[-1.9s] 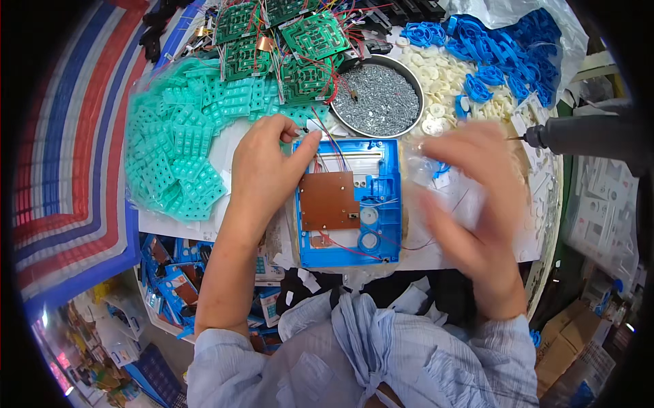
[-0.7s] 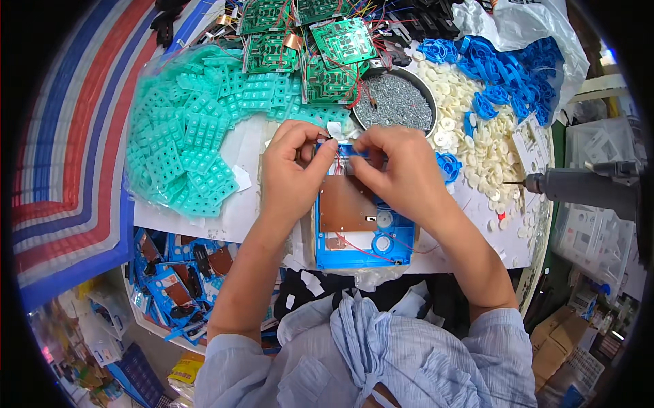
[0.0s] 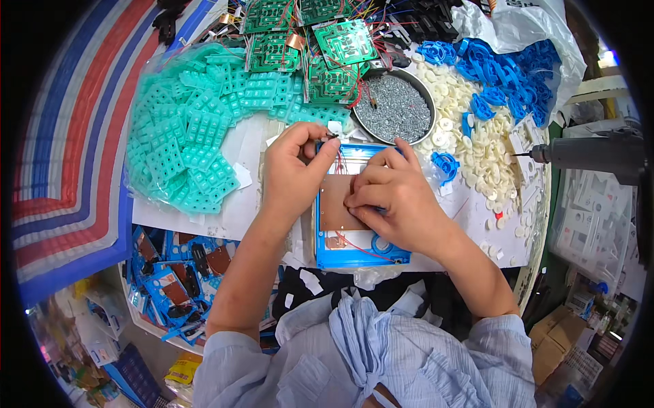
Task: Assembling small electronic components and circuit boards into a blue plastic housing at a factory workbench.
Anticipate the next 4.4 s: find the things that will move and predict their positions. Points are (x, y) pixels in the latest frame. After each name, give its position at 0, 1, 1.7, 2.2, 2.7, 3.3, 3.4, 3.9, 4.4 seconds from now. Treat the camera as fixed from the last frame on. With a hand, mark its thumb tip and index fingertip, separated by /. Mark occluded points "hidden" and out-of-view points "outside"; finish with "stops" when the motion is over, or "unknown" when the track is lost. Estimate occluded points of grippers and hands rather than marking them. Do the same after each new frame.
blue plastic housing with brown circuit board: (358, 207) (358, 207) (358, 207) (358, 207) (358, 207) (358, 207) (358, 207) (358, 215) (369, 222)
small black component with wire leads: (330, 136) (345, 142) (314, 158) (300, 164) (333, 163) (297, 156) (292, 157) (335, 174) (373, 178)
left hand: (329, 145)/(325, 139) (326, 168)/(321, 159) (326, 179)/(323, 170) (321, 184)/(314, 177) (330, 173)/(331, 167) (315, 199)/(313, 191) (312, 191)/(308, 184) (326, 173)/(325, 168) (363, 186)/(363, 176)
right hand: (361, 210)/(355, 209) (358, 138)/(343, 126) (329, 142)/(319, 127) (332, 134)/(318, 118) (393, 174)/(393, 168) (353, 175)/(358, 167) (355, 172)/(356, 164) (367, 216)/(366, 208) (402, 194)/(397, 176)

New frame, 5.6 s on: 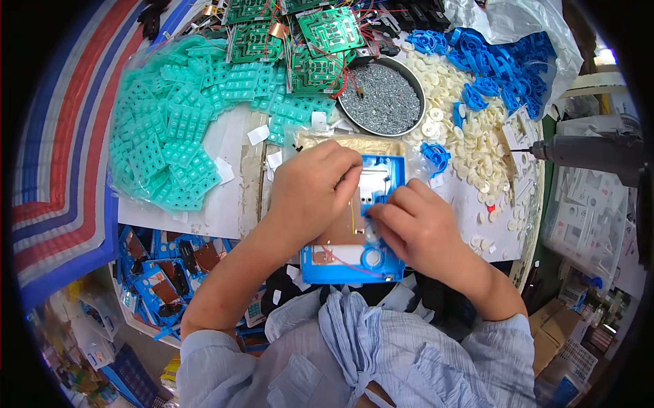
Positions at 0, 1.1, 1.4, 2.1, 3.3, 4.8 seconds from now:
blue plastic housing with brown circuit board: (355, 220) (350, 204) (349, 205) (350, 229) (345, 211) (352, 202)
left hand: (353, 168)/(354, 163) (356, 176)/(355, 170) (358, 176)/(358, 169) (362, 177)/(364, 171) (352, 159)/(351, 155) (315, 212)/(324, 196)
right hand: (383, 227)/(384, 218) (375, 209)/(381, 204) (379, 210)/(379, 203) (376, 201)/(378, 193) (385, 209)/(376, 189) (382, 213)/(373, 191)

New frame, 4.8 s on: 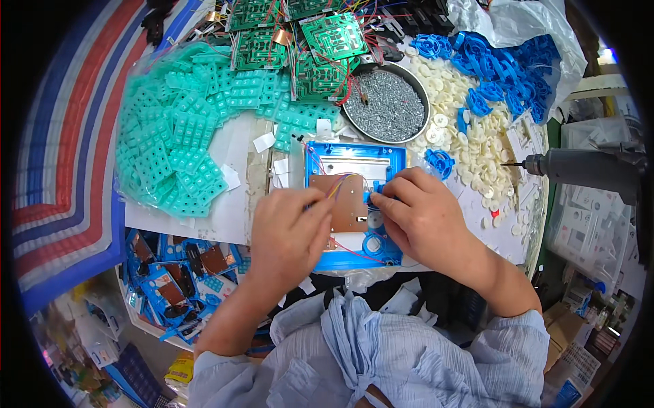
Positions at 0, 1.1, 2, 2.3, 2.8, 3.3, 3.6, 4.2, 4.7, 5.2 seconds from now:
long black plastic bracket: hidden hidden hidden (429, 31) (418, 167) (357, 210) (360, 208) stops
small black component with wire leads: hidden (346, 164) (345, 182) (337, 184) (329, 169) (347, 182) (348, 186) (349, 185) (351, 186) hidden
left hand: (320, 219)/(329, 203) (338, 173)/(336, 167) (333, 188)/(336, 184) (329, 191)/(330, 186) (320, 178)/(321, 174) (336, 191)/(336, 181) (335, 193)/(339, 184) (335, 195)/(340, 185) (336, 196)/(339, 187) (338, 195)/(348, 184)
right hand: (387, 220)/(378, 198) (366, 187)/(354, 157) (447, 49)/(454, 28) (432, 26)/(440, 15) (446, 160)/(453, 134) (384, 218)/(383, 183) (382, 227)/(384, 180) (371, 237)/(367, 181) (367, 236)/(368, 182) (389, 227)/(383, 185)

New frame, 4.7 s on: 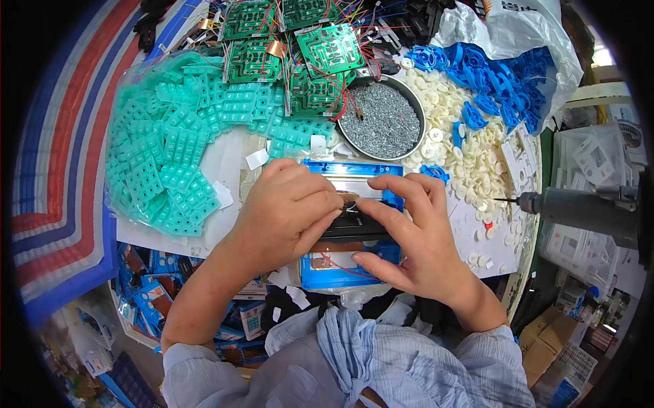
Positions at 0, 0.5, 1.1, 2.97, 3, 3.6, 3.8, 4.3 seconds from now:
long black plastic bracket: (354, 224) (356, 223) (368, 228) (360, 227) (360, 227) (360, 227) (360, 227) (369, 226)
gray electric screwdriver: (586, 212) (586, 212) (586, 212) (586, 212) (586, 212) (552, 189) (536, 246) (526, 253)
left hand: (331, 215)/(334, 207) (333, 214)/(343, 203) (330, 228)/(340, 205) (373, 130)/(372, 132) (375, 130)/(374, 131) (373, 205)/(364, 193) (354, 244)/(357, 231) (356, 247)/(348, 217)
right hand: (362, 255)/(364, 203) (383, 244)/(378, 204) (381, 247)/(374, 208) (482, 257)/(519, 216) (547, 255)/(591, 223) (533, 228)/(535, 127) (492, 315)/(522, 222) (458, 322)/(487, 230)

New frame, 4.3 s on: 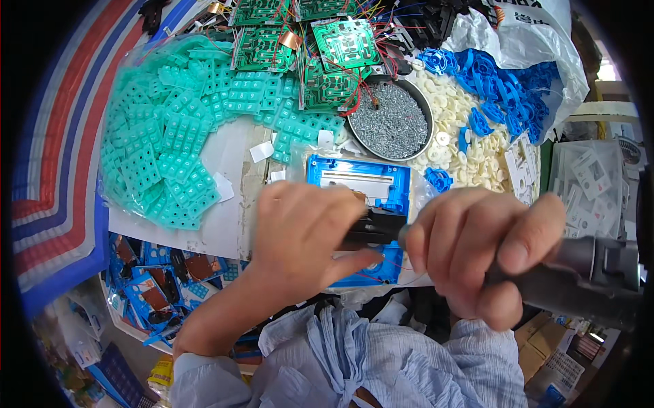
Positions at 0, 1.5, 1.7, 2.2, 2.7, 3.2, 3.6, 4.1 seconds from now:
long black plastic bracket: (372, 226) (367, 215) (357, 190) (361, 187) (355, 177) (359, 181) (369, 181) (369, 181)
gray electric screwdriver: (542, 265) (564, 198) (589, 167) (589, 167) (589, 167) (589, 167) (592, 167) (570, 176)
left hand: (360, 248)/(355, 218) (346, 233)/(344, 200) (342, 202)/(337, 176) (326, 221)/(317, 167) (337, 224)/(341, 176) (335, 223)/(349, 178) (377, 137)/(378, 127) (399, 130)/(396, 125)
right hand: (480, 330)/(512, 243) (499, 305)/(600, 173) (404, 220)/(440, 182) (375, 208)/(365, 162) (370, 196)/(368, 168) (375, 200)/(366, 168) (613, 179)/(587, 93) (559, 174)/(538, 126)

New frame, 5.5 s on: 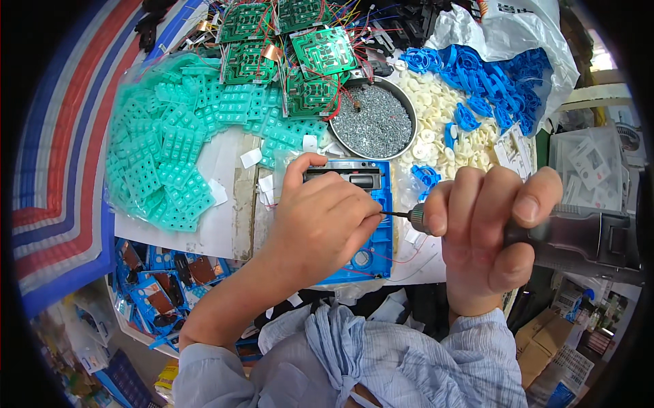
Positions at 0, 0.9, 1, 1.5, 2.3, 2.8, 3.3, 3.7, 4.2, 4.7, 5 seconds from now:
blue plastic housing with brown circuit board: (363, 209) (363, 209) (363, 209) (348, 227) (179, 332) hidden hidden hidden hidden hidden hidden
long black plastic bracket: (347, 177) (347, 177) (347, 177) (354, 182) (153, 314) hidden hidden hidden hidden hidden hidden
gray electric screwdriver: (547, 235) (491, 128) (492, 121) (562, 152) (572, 212) stops
blue plastic ring part: hidden hidden hidden hidden hidden hidden (509, 85) (561, 155) (369, 262) (353, 252) (359, 230)
left hand: (373, 220)/(367, 215) (348, 193)/(352, 177) (346, 195)/(351, 178) (337, 192)/(340, 165) (154, 319)/(148, 304) (136, 318)/(129, 321) (287, 272)/(290, 258) (322, 274)/(335, 259) (367, 274)/(374, 235) (353, 270)/(348, 227) (333, 266)/(343, 234)
right hand: (517, 289)/(519, 208) (382, 143)/(395, 137) (396, 137)/(406, 124) (526, 149)/(545, 109) (530, 226)/(537, 208) (550, 240)/(558, 236) (502, 79)/(504, 74) (565, 174)/(564, 163) (399, 285)/(408, 252) (369, 255)/(384, 243) (364, 221)/(380, 221)

